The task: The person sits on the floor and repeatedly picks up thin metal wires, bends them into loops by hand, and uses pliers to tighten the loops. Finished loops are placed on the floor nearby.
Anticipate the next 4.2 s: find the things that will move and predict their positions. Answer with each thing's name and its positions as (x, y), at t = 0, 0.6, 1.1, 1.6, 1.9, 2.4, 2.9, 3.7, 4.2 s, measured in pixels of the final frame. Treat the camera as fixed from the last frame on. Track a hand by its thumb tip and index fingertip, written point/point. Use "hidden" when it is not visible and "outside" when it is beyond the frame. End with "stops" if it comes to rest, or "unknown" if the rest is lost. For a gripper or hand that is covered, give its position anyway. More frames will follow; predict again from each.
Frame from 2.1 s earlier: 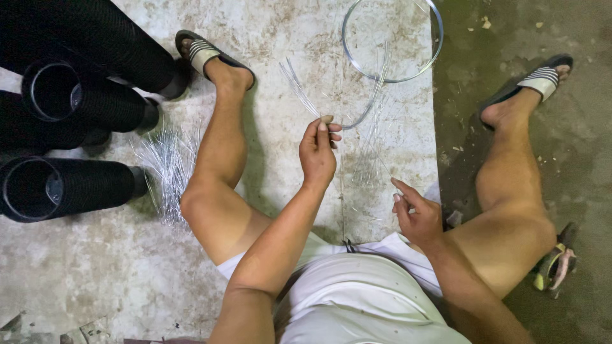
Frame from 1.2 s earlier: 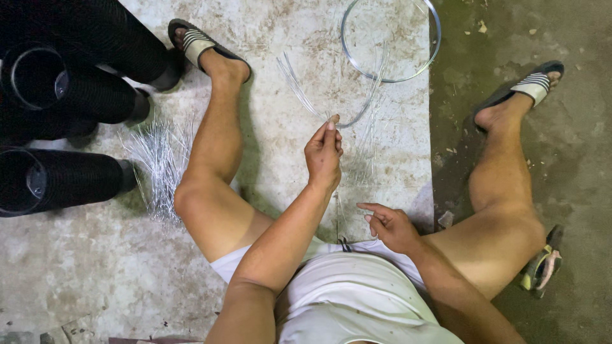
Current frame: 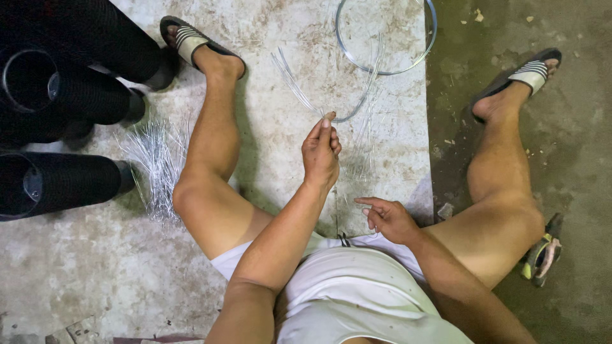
bunch of long thin metal wires: (326, 118) (330, 119) (329, 126) (328, 129) (325, 137) (356, 180) (364, 191) (386, 179) (384, 181)
left hand: (327, 122)/(335, 114) (330, 122)/(339, 115) (328, 122)/(338, 116) (325, 122)/(336, 118) (322, 119)/(334, 115) (267, 152)/(262, 158) (264, 175)/(259, 176) (387, 184)/(387, 171) (387, 181)/(388, 180)
right hand: (366, 214)/(356, 203) (352, 186)/(355, 164) (351, 172)/(347, 170) (348, 173)/(344, 176) (347, 179)/(345, 182) (409, 207)/(413, 203) (429, 222)/(437, 218) (392, 184)/(394, 185) (392, 188)/(390, 190)

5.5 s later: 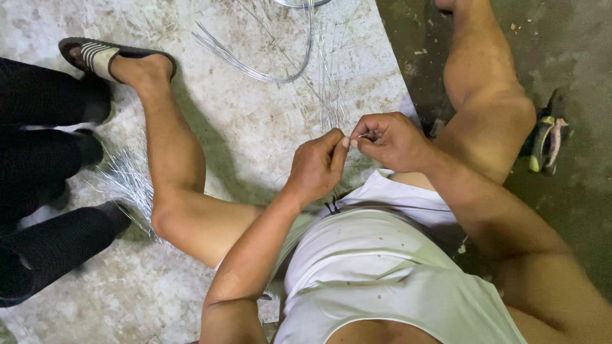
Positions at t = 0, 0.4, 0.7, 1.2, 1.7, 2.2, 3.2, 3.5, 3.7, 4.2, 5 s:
bunch of long thin metal wires: (311, 91) (348, 144) (353, 156) (271, 89) (358, 155) (246, 143) (350, 131) (352, 129) (353, 129) (358, 134) (311, 132)
left hand: (346, 143)/(338, 153) (348, 143)/(345, 161) (350, 155)/(344, 168) (372, 176)/(360, 185) (358, 153)/(355, 173) (355, 169)/(354, 163) (349, 135)/(346, 128) (347, 140)/(350, 119) (343, 140)/(347, 128) (353, 139)/(357, 138) (307, 140)/(312, 136)
right hand: (355, 144)/(355, 145) (361, 150)/(360, 144) (369, 146)/(358, 154) (388, 174)/(386, 181) (379, 162)/(370, 149) (375, 158)/(373, 161) (365, 135)/(364, 130) (364, 128)/(366, 129) (363, 129)/(367, 136) (366, 112)/(388, 123) (417, 17)/(408, 28)

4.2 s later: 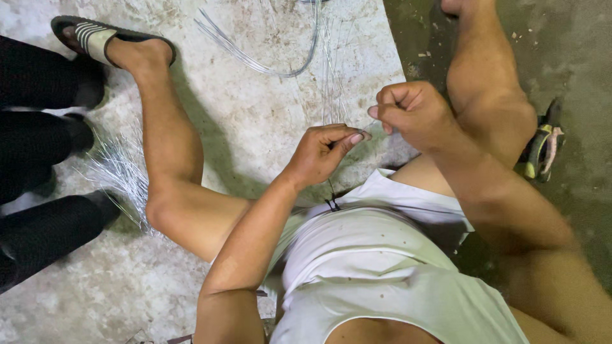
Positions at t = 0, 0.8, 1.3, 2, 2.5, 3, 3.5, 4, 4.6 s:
bunch of long thin metal wires: (363, 134) (314, 130) (305, 103) (298, 93) (297, 98) (315, 97) (316, 108) (316, 111) (324, 109)
short thin metal wire: hidden hidden (355, 112) (398, 103) (374, 135) (338, 132) (328, 135) (327, 138) (362, 60)
left hand: (358, 139)/(362, 138) (309, 137)/(314, 134) (307, 129)/(315, 121) (303, 126)/(311, 118) (300, 127)/(304, 115) (315, 128)/(326, 123) (316, 124)/(328, 116) (315, 124)/(328, 117) (325, 146)/(336, 150)
right hand: (373, 113)/(394, 125) (428, 23)/(418, 33) (353, 118)/(359, 111) (407, 121)/(406, 119) (377, 143)/(374, 143) (343, 146)/(341, 147) (328, 144)/(327, 148) (327, 145)/(326, 148) (375, 79)/(363, 77)

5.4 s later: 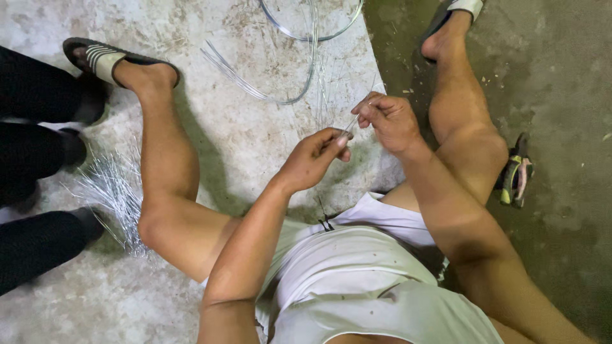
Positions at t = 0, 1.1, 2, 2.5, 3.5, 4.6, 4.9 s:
bunch of long thin metal wires: (350, 124) (319, 154) (314, 160) (336, 153) (339, 158) (342, 162) (332, 161)
short thin metal wire: (369, 96) (367, 118) (363, 134) (363, 138) (357, 157) stops
left hand: (344, 144)/(349, 145) (346, 142)/(345, 143) (342, 151)/(342, 144) (344, 154)/(345, 150) (340, 165)/(341, 159) (339, 168)/(341, 163) (336, 163)/(335, 159)
right hand: (364, 108)/(359, 116) (359, 129)/(358, 133) (373, 138)/(365, 134) (366, 145)/(366, 143) (355, 150)/(354, 145) (359, 152)/(356, 147) (346, 160)/(344, 165)

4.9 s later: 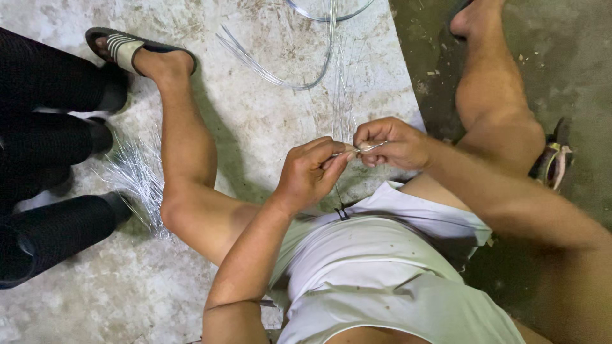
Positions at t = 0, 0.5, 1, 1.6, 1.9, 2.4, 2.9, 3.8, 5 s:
bunch of long thin metal wires: (346, 151) (340, 147) (348, 156) (345, 150) (323, 155) (350, 151) (320, 160) stops
short thin metal wire: (371, 146) (360, 138) (367, 156) (366, 143) (365, 144) (361, 150) (368, 159) (367, 158) (367, 167)
left hand: (349, 154)/(348, 150) (345, 145)/(345, 138) (352, 163)/(357, 156) (350, 152)/(353, 144) (341, 155)/(350, 143) (350, 156)/(349, 154) (350, 172)/(351, 166) (346, 172)/(350, 163) (360, 174)/(356, 171)
right hand: (362, 149)/(360, 154) (367, 157)/(368, 151) (373, 152)/(374, 149) (366, 154)/(365, 159) (364, 154)/(364, 159) (362, 159)/(363, 147) (365, 157)/(365, 163) (367, 164)/(367, 155) (373, 170)/(373, 168)

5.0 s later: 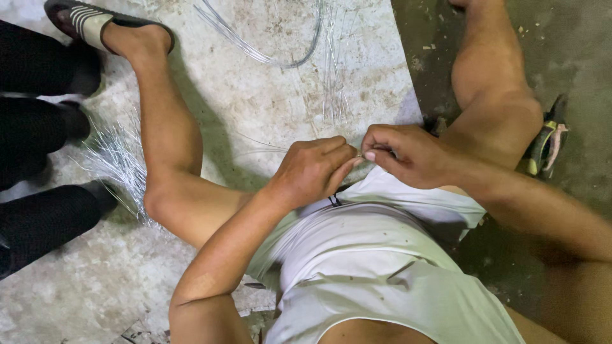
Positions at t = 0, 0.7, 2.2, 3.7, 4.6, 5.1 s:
bunch of long thin metal wires: (311, 151) (361, 33) (362, 46) (356, 59) (357, 66) (359, 66)
pliers with green and pink handles: (548, 140) (548, 140) (573, 117) (362, 164) (371, 164) (364, 165)
left hand: (355, 163)/(352, 160) (371, 144)/(365, 113) (322, 137)/(324, 130) (318, 155)/(324, 156) (318, 159)/(322, 152) (322, 160)/(318, 148)
right hand: (369, 159)/(369, 157) (374, 129)/(369, 131) (554, 135)/(587, 125) (368, 182)/(360, 166) (374, 183)/(360, 173) (368, 184)/(359, 169)

